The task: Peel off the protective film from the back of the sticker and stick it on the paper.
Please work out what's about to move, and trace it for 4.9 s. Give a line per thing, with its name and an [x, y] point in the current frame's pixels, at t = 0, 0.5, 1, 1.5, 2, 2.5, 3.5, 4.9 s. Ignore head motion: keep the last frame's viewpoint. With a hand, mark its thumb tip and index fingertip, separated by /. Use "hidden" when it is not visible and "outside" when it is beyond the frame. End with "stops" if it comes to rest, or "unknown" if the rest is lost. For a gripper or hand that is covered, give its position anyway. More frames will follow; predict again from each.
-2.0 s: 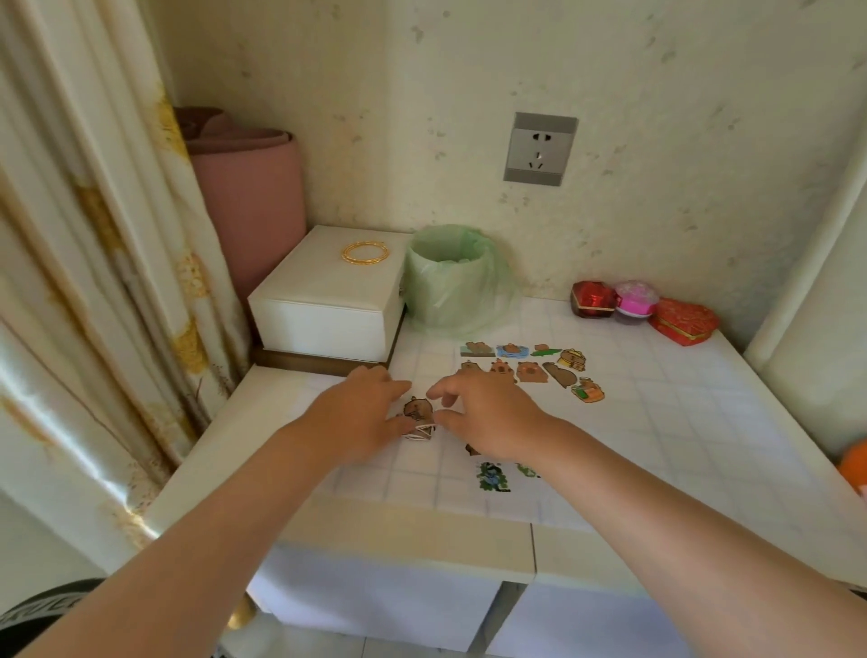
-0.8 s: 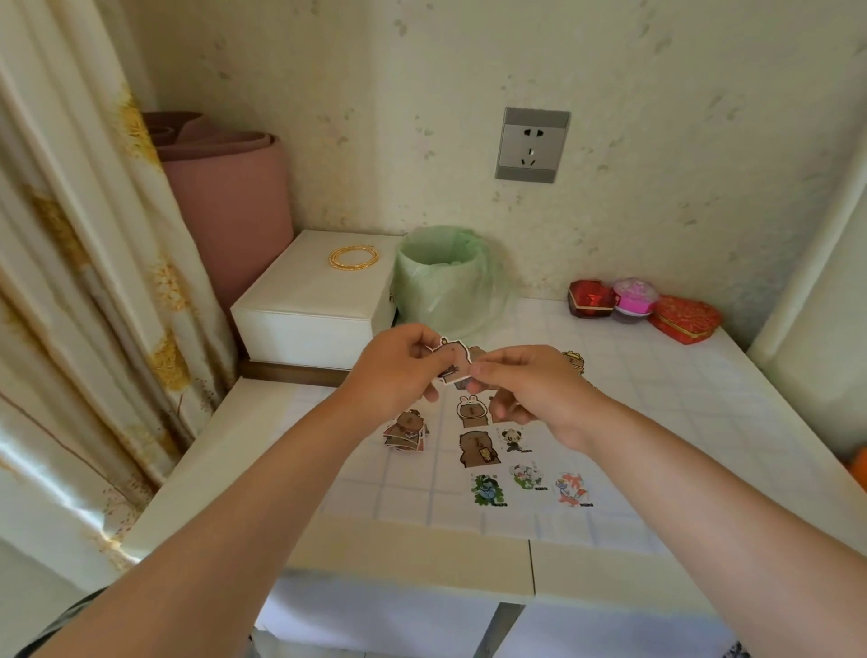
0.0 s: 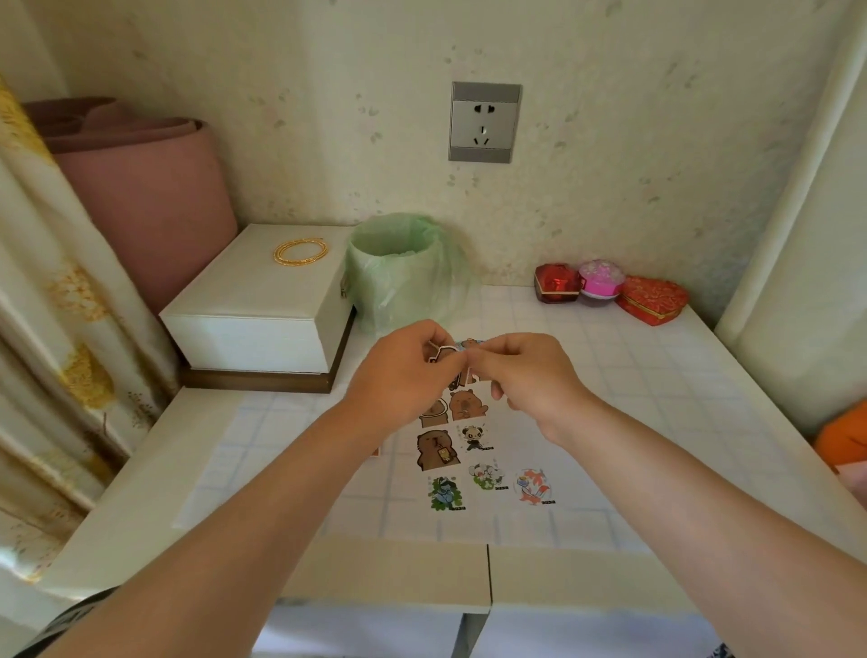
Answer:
capybara with camera sticker: [450, 357] [457, 361] [444, 344] [445, 345] [450, 352] [450, 346] [459, 348] [332, 285]
left hand: [464, 350]/[459, 353] [461, 340]/[458, 348] [453, 325]/[457, 331] [451, 332]/[456, 340] [460, 337]/[464, 343] [454, 329]/[461, 336] [460, 333]/[468, 342] [305, 296]/[312, 304]
right hand: [470, 351]/[469, 358] [473, 340]/[467, 348] [466, 335]/[461, 347] [470, 339]/[462, 354] [477, 339]/[466, 361] [477, 336]/[466, 360] [475, 338]/[465, 354] [419, 260]/[408, 268]

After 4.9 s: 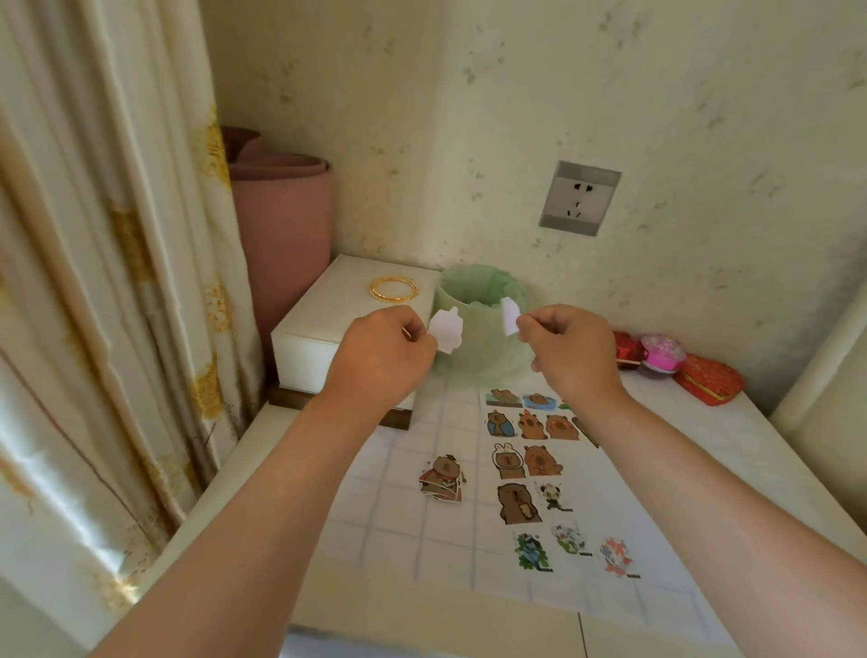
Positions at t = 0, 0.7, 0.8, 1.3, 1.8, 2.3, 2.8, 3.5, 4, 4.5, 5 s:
capybara with camera sticker: [446, 330] [476, 339] [501, 345] [582, 388] [604, 437] [602, 449] [602, 444] [601, 485] [600, 496] [602, 508] [594, 508]
left hand: [420, 336]/[427, 345] [460, 344]/[449, 355] [482, 350]/[473, 359] [564, 398]/[556, 401] [561, 407]/[567, 399] [586, 439]/[587, 441] [589, 435]/[592, 435] [555, 476]/[567, 469] [580, 520]/[567, 463] [573, 535]/[567, 463] [574, 533]/[567, 461]
right hand: [524, 317]/[516, 324] [517, 301]/[512, 322] [531, 318]/[525, 343] [600, 397]/[589, 408] [630, 435]/[623, 446] [622, 440]/[621, 457] [618, 440]/[611, 443] [619, 476]/[616, 481] [602, 489]/[610, 493] [598, 496]/[609, 501] [592, 497]/[602, 503]

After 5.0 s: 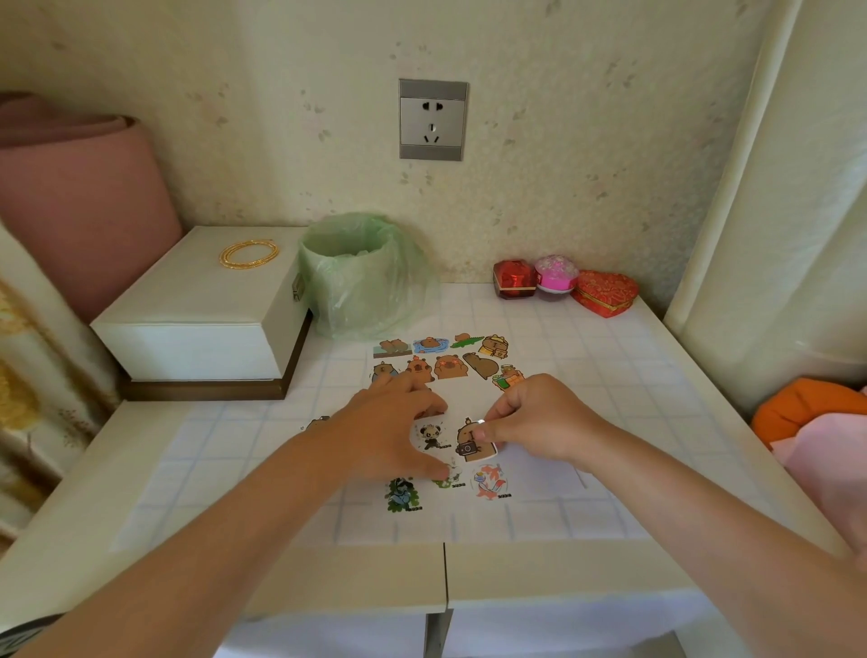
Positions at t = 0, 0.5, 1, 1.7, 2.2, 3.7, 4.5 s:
left hand: [451, 469]/[450, 401] [453, 469]/[469, 424] [446, 468]/[489, 450] [454, 476]/[474, 471] [416, 431]/[444, 401] [443, 493]/[459, 483] [414, 447]/[439, 427]
right hand: [470, 431]/[482, 435] [466, 439]/[481, 439] [468, 431]/[499, 421] [513, 474]/[509, 485] [502, 448]/[468, 416] [525, 465]/[491, 469] [473, 437]/[452, 439]

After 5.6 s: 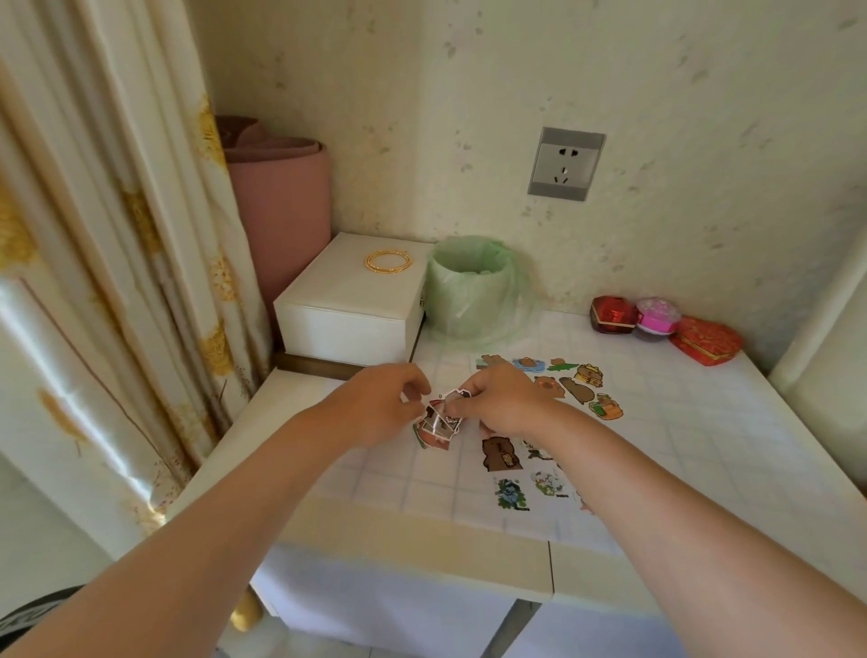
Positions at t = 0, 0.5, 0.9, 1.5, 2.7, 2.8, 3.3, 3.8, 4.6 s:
capybara sticker with pink base: [451, 404] [475, 396] [496, 357] [540, 342] [537, 342] [536, 342] [535, 338] [539, 337] [549, 339]
left hand: [423, 403]/[430, 392] [430, 404]/[444, 394] [483, 360]/[479, 356] [544, 340]/[534, 356] [540, 338]/[541, 343] [539, 339]/[541, 344] [538, 336]/[536, 343] [537, 340]/[543, 346] [549, 334]/[535, 312]
right hand: [446, 408]/[458, 416] [471, 393]/[471, 391] [491, 358]/[492, 365] [558, 352]/[550, 353] [553, 338]/[542, 349] [554, 338]/[545, 349] [556, 338]/[549, 347] [562, 341]/[552, 351] [568, 336]/[555, 347]

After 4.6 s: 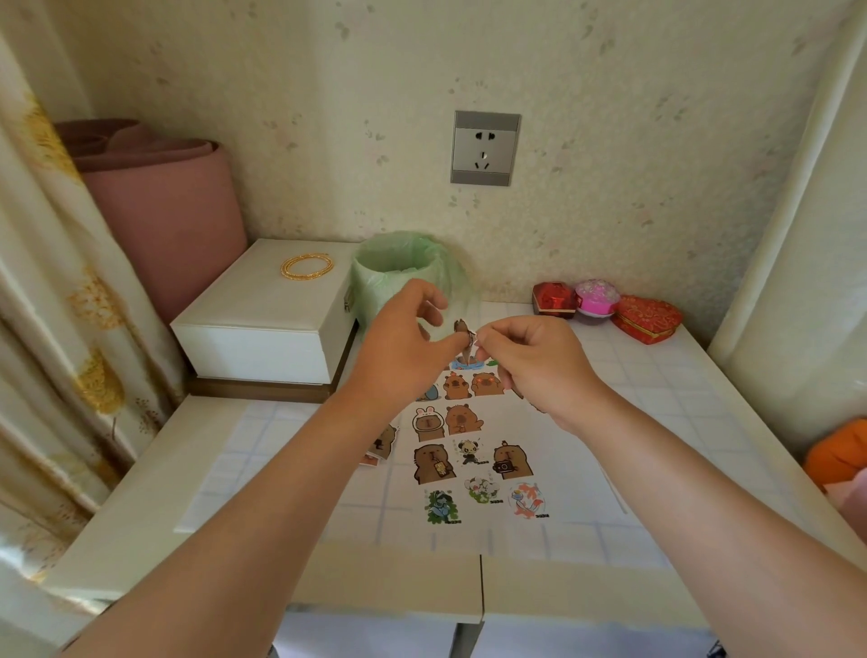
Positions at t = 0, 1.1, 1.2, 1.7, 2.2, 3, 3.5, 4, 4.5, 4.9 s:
capybara sticker with pink base: [463, 339] [437, 300] [422, 300] [338, 283] [339, 293] [477, 338] [501, 375] [508, 381] [509, 382] [523, 381]
left hand: [468, 333]/[451, 311] [432, 314]/[437, 325] [423, 309]/[425, 322] [312, 290]/[319, 301] [316, 297]/[319, 309] [462, 347]/[456, 349] [479, 365]/[483, 367] [485, 374]/[488, 385] [484, 370]/[488, 379] [479, 379]/[484, 359]
right hand: [487, 333]/[474, 346] [445, 311]/[437, 315] [435, 309]/[428, 313] [401, 253]/[391, 261] [405, 251]/[396, 245] [479, 341]/[481, 355] [510, 367]/[511, 385] [518, 366]/[517, 378] [518, 367]/[516, 365] [536, 367]/[533, 368]

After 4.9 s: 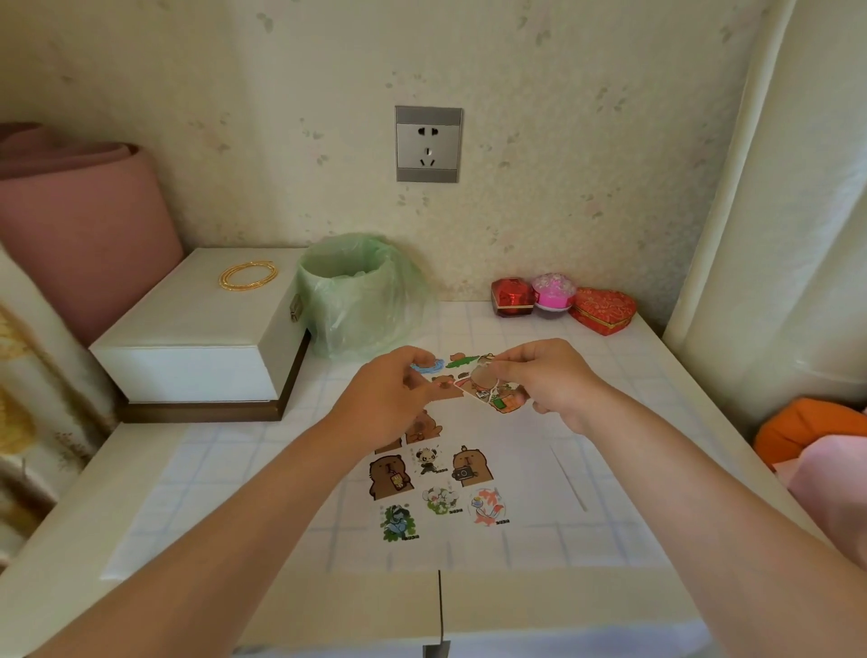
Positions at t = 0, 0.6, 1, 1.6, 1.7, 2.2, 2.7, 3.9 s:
capybara sticker with pink base: [480, 383] [454, 414] stops
left hand: [434, 384]/[438, 363] [434, 465]/[428, 387] [434, 465]/[427, 387] [434, 466]/[427, 387] [435, 465]/[427, 386] [438, 458]/[456, 418] [432, 439]/[457, 422] [455, 448]/[472, 427]
right hand: [492, 368]/[490, 368] [455, 391]/[452, 397] [455, 396]/[462, 403] [458, 399]/[462, 401] [457, 399]/[462, 401] [463, 403]/[462, 407] [485, 380]/[477, 393] [504, 445]/[459, 428]

